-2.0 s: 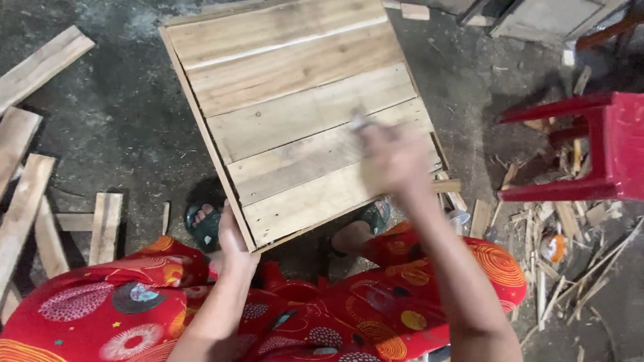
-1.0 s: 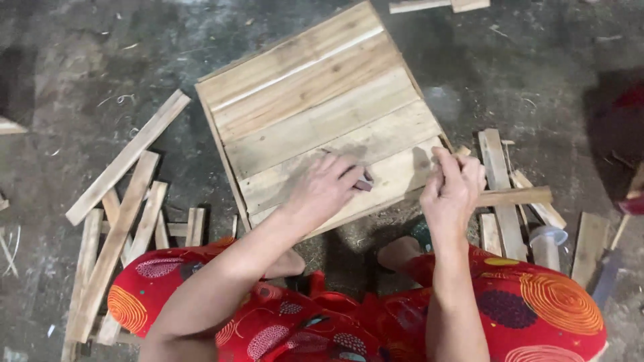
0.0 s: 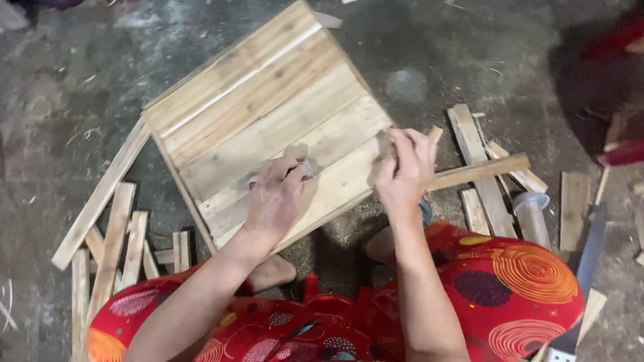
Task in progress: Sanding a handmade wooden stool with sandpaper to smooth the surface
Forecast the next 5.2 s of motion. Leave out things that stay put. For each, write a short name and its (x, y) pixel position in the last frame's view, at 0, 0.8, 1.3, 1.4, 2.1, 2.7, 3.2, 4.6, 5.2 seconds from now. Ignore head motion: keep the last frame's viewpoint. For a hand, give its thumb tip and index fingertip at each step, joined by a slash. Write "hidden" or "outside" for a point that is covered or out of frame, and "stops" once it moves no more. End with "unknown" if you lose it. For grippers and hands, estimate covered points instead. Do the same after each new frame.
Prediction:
square wooden plank stool: (270, 131) (288, 132) (272, 130) (267, 126) (272, 136) (262, 158) (266, 151) (216, 151) (222, 159)
folded piece of sandpaper: (294, 173) (297, 172) (334, 126) (353, 114) (357, 128) (243, 200) (208, 238) (293, 191) (314, 163)
left hand: (316, 171)/(310, 171) (309, 177)/(310, 172) (373, 129)/(381, 125) (390, 123)/(398, 118) (390, 147)/(392, 145) (277, 193)/(283, 188) (227, 243)/(229, 234) (173, 206)/(172, 193) (179, 208)/(175, 195)
right hand: (392, 152)/(387, 132) (409, 152)/(411, 119) (405, 153)/(407, 122) (409, 156)/(410, 122) (411, 157)/(416, 122) (406, 167)/(412, 135) (409, 161)/(415, 130) (224, 196)/(195, 175) (333, 176)/(331, 178)

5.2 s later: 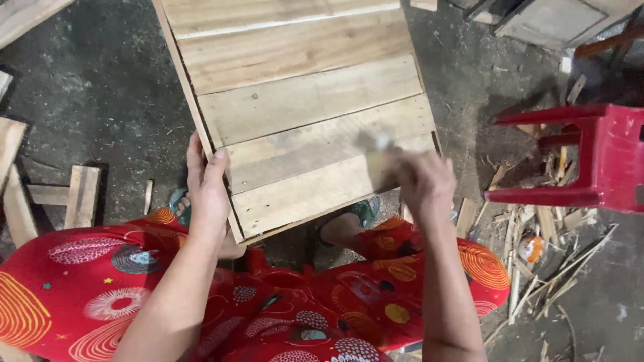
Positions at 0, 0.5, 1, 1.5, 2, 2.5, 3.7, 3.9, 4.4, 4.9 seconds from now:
square wooden plank stool: (302, 106) (307, 103) (316, 109) (323, 109) (320, 101) (328, 106) (327, 111) (326, 112) (316, 116) (315, 125)
folded piece of sandpaper: (381, 142) (252, 135) (272, 129) (327, 107) (398, 18) (357, 46) (446, 101) (456, 98) (434, 116) (434, 119)
left hand: (225, 148)/(197, 128) (218, 151)/(201, 134) (232, 151)/(210, 135) (206, 152)/(214, 135) (208, 152)/(221, 136) (217, 141)/(233, 128) (229, 144)/(235, 135) (228, 139)/(235, 129) (260, 156)/(249, 121) (257, 183)/(243, 120)
right hand: (400, 160)/(397, 161) (263, 149)/(249, 141) (282, 140)/(283, 121) (318, 134)/(318, 101) (381, 31)/(386, 21) (373, 49)/(358, 42) (447, 111)/(450, 108) (458, 109)/(456, 107) (439, 125)/(439, 121) (439, 128)/(434, 129)

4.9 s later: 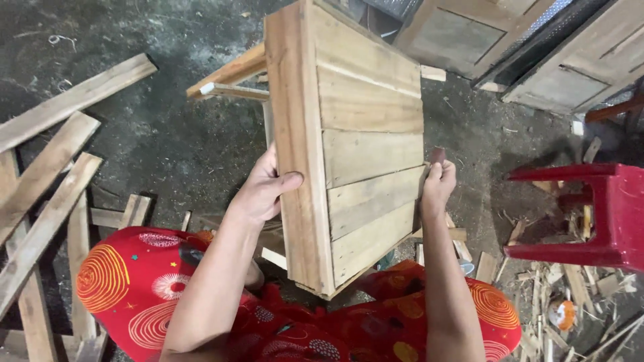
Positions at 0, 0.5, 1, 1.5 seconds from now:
square wooden plank stool: (342, 146) (352, 151) (347, 130) (351, 131)
folded piece of sandpaper: (436, 157) (459, 153) (390, 142) (435, 160)
left hand: (302, 177)/(294, 129) (263, 163)/(266, 138) (256, 144)/(239, 117) (273, 145)/(258, 111)
right hand: (440, 165)/(436, 165) (462, 163)/(459, 159) (384, 158)/(384, 151) (428, 179)/(419, 167)

